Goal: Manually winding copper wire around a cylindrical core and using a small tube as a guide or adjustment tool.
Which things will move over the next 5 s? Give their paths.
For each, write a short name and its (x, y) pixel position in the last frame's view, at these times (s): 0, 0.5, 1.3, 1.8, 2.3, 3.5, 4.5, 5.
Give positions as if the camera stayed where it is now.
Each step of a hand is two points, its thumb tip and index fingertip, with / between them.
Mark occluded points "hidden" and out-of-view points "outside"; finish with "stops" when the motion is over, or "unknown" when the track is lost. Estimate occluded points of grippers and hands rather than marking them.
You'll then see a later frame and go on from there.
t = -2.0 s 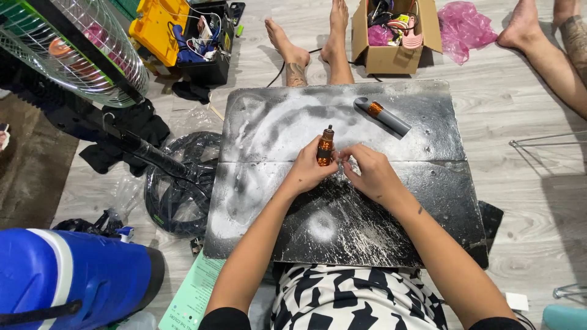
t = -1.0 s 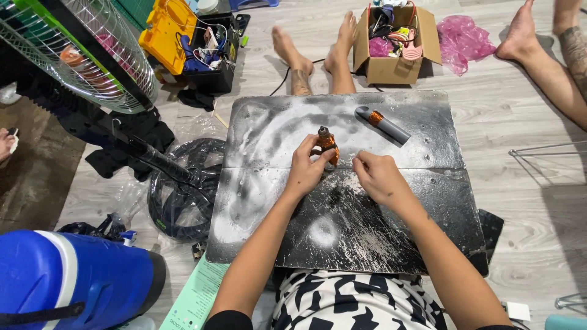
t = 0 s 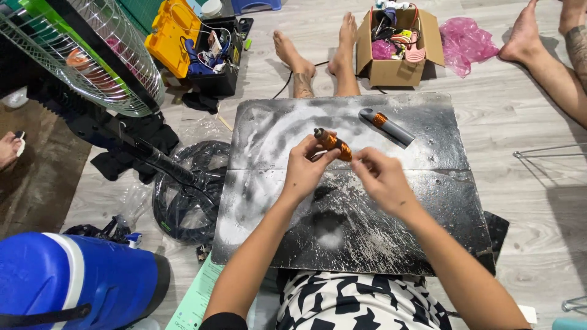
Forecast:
copper wire coil on tapered core: (334, 145) (351, 168) (361, 152) (342, 143) (346, 163) (341, 136) (329, 130) (333, 131)
left hand: (341, 153)/(335, 137) (355, 178)/(357, 157) (358, 149)/(357, 140) (352, 149)/(343, 142) (347, 170)/(347, 155) (345, 140)/(336, 130) (341, 135)/(330, 130) (346, 140)/(332, 131)
right hand: (355, 163)/(349, 163) (364, 154)/(364, 154) (353, 168)/(345, 171) (355, 169)/(352, 173) (377, 140)/(379, 142) (358, 166)/(354, 168) (361, 159)/(360, 156) (355, 164)/(350, 147)

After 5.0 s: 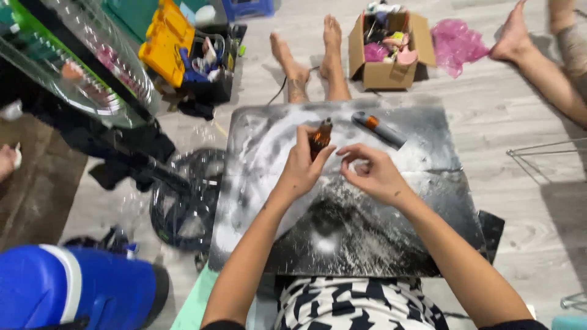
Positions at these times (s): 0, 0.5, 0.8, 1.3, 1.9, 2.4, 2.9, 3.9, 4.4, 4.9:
copper wire coil on tapered core: (320, 138) (326, 138) (325, 142) (312, 143) (306, 143) (317, 141) (328, 158) (330, 153) (329, 150) (331, 156)
left hand: (333, 146)/(319, 138) (336, 143)/(326, 134) (336, 147)/(323, 139) (323, 147)/(312, 142) (317, 146)/(306, 141) (321, 140)/(312, 135) (333, 161)/(330, 149) (338, 157)/(330, 145) (325, 148)/(324, 137) (338, 163)/(331, 150)
right hand: (344, 170)/(338, 153) (346, 181)/(351, 170) (349, 175)/(344, 162) (340, 179)/(336, 170) (345, 169)/(341, 169) (326, 183)/(316, 188) (358, 143)/(356, 141) (359, 147)/(358, 146) (335, 176)/(327, 176) (347, 150)/(349, 149)

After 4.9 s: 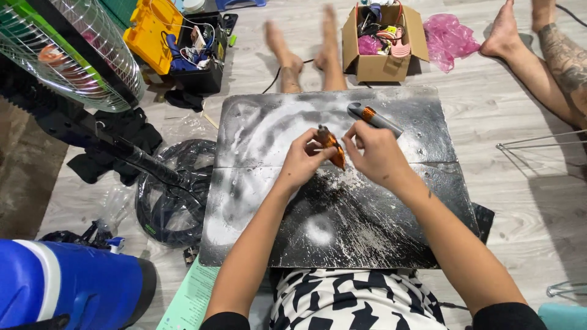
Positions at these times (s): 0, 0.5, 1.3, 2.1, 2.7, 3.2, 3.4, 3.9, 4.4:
copper wire coil on tapered core: (331, 147) (306, 131) (311, 136) (314, 134) (327, 153) (318, 133) (322, 137) (330, 153) (322, 137)
left hand: (339, 154)/(331, 141) (305, 130)/(299, 124) (298, 128)/(302, 129) (308, 133)/(304, 130) (332, 151)/(328, 145) (316, 130)/(312, 126) (317, 134)/(317, 126) (333, 152)/(330, 143) (321, 135)/(315, 130)
right hand: (348, 140)/(350, 140) (321, 165)/(322, 168) (328, 156)/(323, 157) (318, 169)/(319, 171) (359, 136)/(359, 137) (321, 169)/(317, 168) (326, 166)/(320, 164) (363, 133)/(364, 133) (327, 166)/(324, 166)

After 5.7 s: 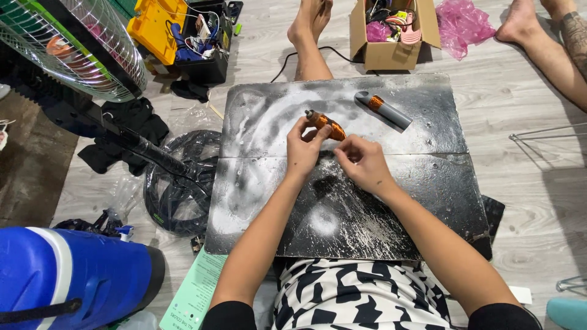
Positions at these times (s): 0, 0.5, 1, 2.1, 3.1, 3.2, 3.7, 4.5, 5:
copper wire coil on tapered core: (327, 126) (333, 132) (338, 144) (329, 131) (332, 139) (332, 139) (325, 133) (331, 138) (340, 149)
left hand: (330, 127)/(322, 121) (325, 129)/(323, 115) (342, 148)/(338, 135) (319, 129)/(317, 119) (332, 134)/(331, 128) (333, 133)/(330, 129) (322, 126)/(323, 124) (331, 132)/(331, 127) (343, 145)/(347, 136)
right hand: (338, 151)/(336, 151) (337, 148)/(331, 144) (361, 127)/(359, 126) (338, 148)/(334, 148) (350, 140)/(350, 142) (349, 141)/(348, 144) (361, 130)/(360, 134) (346, 139)/(345, 137) (353, 133)/(350, 134)

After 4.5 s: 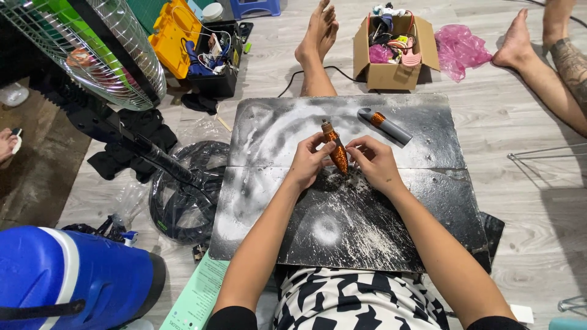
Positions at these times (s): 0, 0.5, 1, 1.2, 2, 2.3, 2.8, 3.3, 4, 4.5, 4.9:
copper wire coil on tapered core: (335, 147) (344, 158) (340, 155) (340, 155) (335, 148) (335, 148) (337, 149) (335, 148) (334, 147) (341, 151) (341, 151)
left hand: (335, 141)/(335, 137) (347, 153)/(350, 146) (339, 149)/(343, 141) (340, 149)/(342, 140) (337, 142)/(338, 135) (337, 141)/(337, 134) (340, 144)/(340, 137) (337, 143)/(331, 130) (334, 140)/(323, 134) (342, 147)/(333, 144) (347, 148)/(338, 143)
right hand: (350, 148)/(348, 146) (356, 143)/(353, 143) (356, 145)/(354, 146) (353, 147)/(353, 147) (367, 136)/(365, 136) (349, 149)/(349, 140) (348, 149)/(348, 147) (352, 146)/(351, 145) (359, 139)/(358, 139) (350, 151)/(350, 148) (347, 151)/(350, 150)

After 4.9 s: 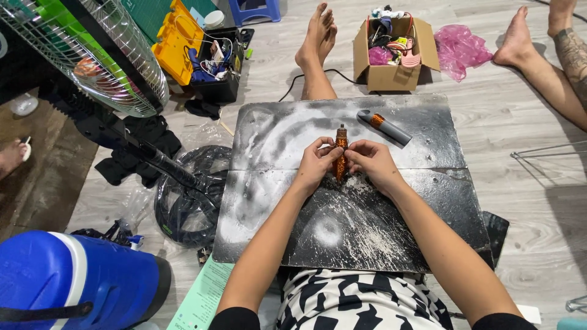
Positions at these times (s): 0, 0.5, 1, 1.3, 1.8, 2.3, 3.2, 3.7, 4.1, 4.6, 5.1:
copper wire coil on tapered core: (340, 153) (341, 151) (340, 150) (340, 149) (342, 146) (339, 152) (333, 143) (329, 141) (330, 143) (323, 139) (313, 135)
left hand: (346, 150)/(337, 145) (343, 142)/(340, 140) (339, 142)/(337, 138) (340, 142)/(339, 138) (344, 152)/(337, 141) (343, 161)/(338, 146) (334, 147)/(331, 139) (331, 141)/(331, 131) (330, 142)/(333, 133) (318, 138)/(327, 132) (307, 132)/(311, 122)

